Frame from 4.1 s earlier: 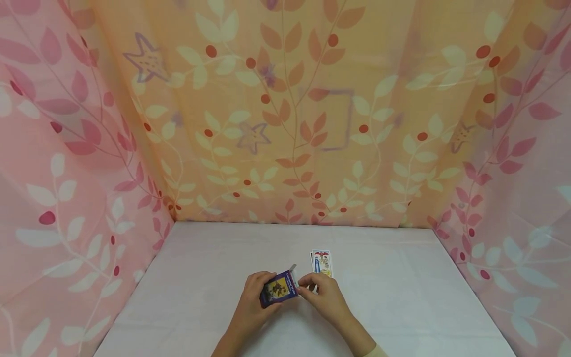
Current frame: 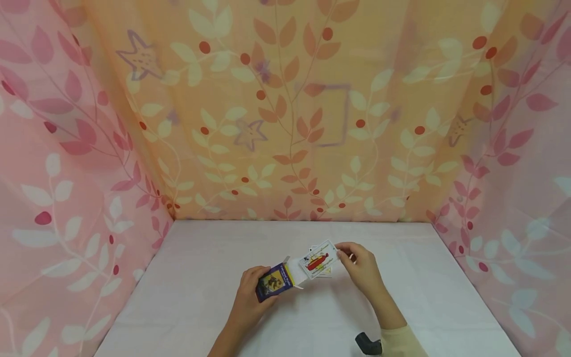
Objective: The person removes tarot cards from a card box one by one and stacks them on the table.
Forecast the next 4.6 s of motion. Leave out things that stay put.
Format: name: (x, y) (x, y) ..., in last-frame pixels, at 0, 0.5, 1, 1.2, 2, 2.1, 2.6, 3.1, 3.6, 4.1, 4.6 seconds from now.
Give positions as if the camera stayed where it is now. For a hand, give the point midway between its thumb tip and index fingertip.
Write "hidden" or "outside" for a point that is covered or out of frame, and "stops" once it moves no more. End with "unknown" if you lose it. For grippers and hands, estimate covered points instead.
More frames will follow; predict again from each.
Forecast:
white tarot card with red-robed figure: (318, 261) (324, 252) (324, 249) (323, 251) (324, 256) (324, 256) (324, 258) (321, 261) stops
right hand: (336, 251) (339, 240) (335, 234) (332, 235) (327, 238) (327, 240) (325, 242) stops

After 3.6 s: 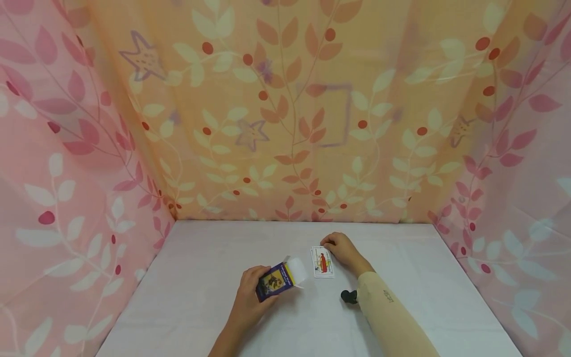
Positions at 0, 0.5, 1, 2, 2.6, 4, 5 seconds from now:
right hand: (323, 246) (323, 246) (324, 243) (322, 257) (315, 270) (298, 285) (297, 285)

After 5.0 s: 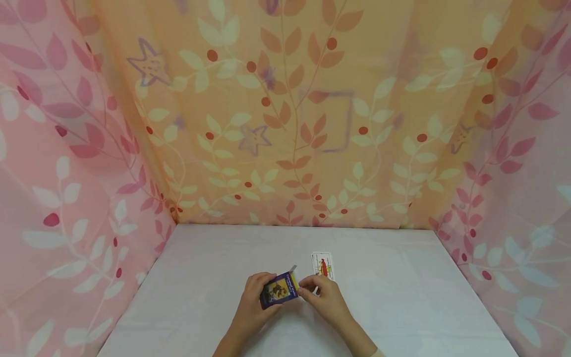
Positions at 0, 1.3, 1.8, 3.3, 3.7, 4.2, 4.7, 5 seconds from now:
yellow tarot card with green-clad figure: (294, 282) (298, 282) (299, 279) (307, 275) (310, 273) (316, 269) (321, 265) (325, 258)
right hand: (297, 290) (302, 285) (306, 282) (321, 273) (326, 271) (333, 265) (337, 257) (340, 249)

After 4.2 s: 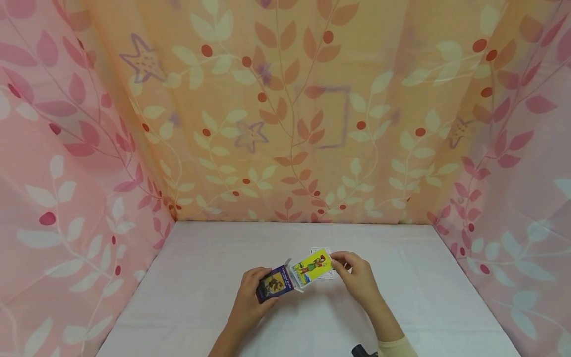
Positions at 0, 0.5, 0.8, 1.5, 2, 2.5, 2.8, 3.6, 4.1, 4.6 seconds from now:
yellow tarot card with green-clad figure: (314, 266) (319, 262) (323, 255) (326, 249) (325, 252) (324, 256) (324, 257) stops
right hand: (330, 261) (335, 253) (338, 245) (336, 235) (330, 235) (328, 240) (326, 242) (323, 246) (323, 247) (325, 242)

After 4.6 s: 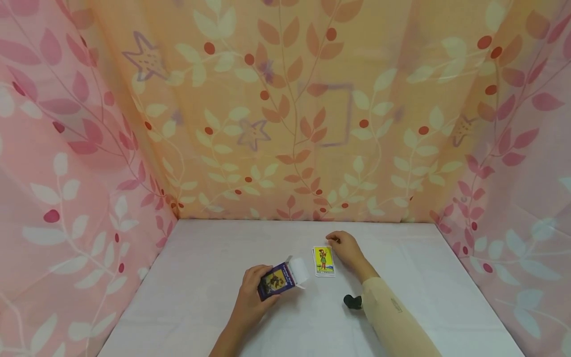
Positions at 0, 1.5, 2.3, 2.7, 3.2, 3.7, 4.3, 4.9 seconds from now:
right hand: (327, 241) (317, 264) (308, 270) (301, 275) (296, 280) stops

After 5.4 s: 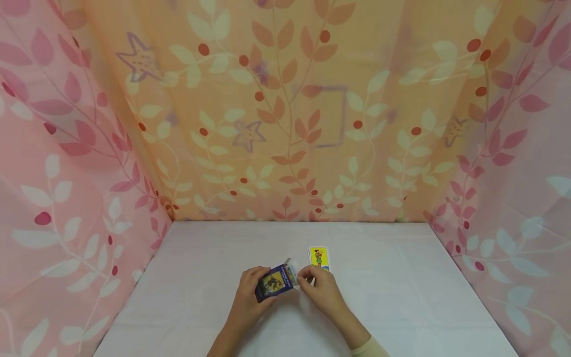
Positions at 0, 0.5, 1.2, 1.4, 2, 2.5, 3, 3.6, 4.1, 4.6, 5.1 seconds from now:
multicoloured tarot card: (292, 275) (294, 272) (297, 270) (298, 270) (302, 267) (305, 265) (313, 261) (322, 258) stops
right hand: (297, 280) (301, 273) (308, 268) (310, 266) (317, 262) (324, 258) (331, 253) (337, 245) (335, 240) (329, 237) (326, 238)

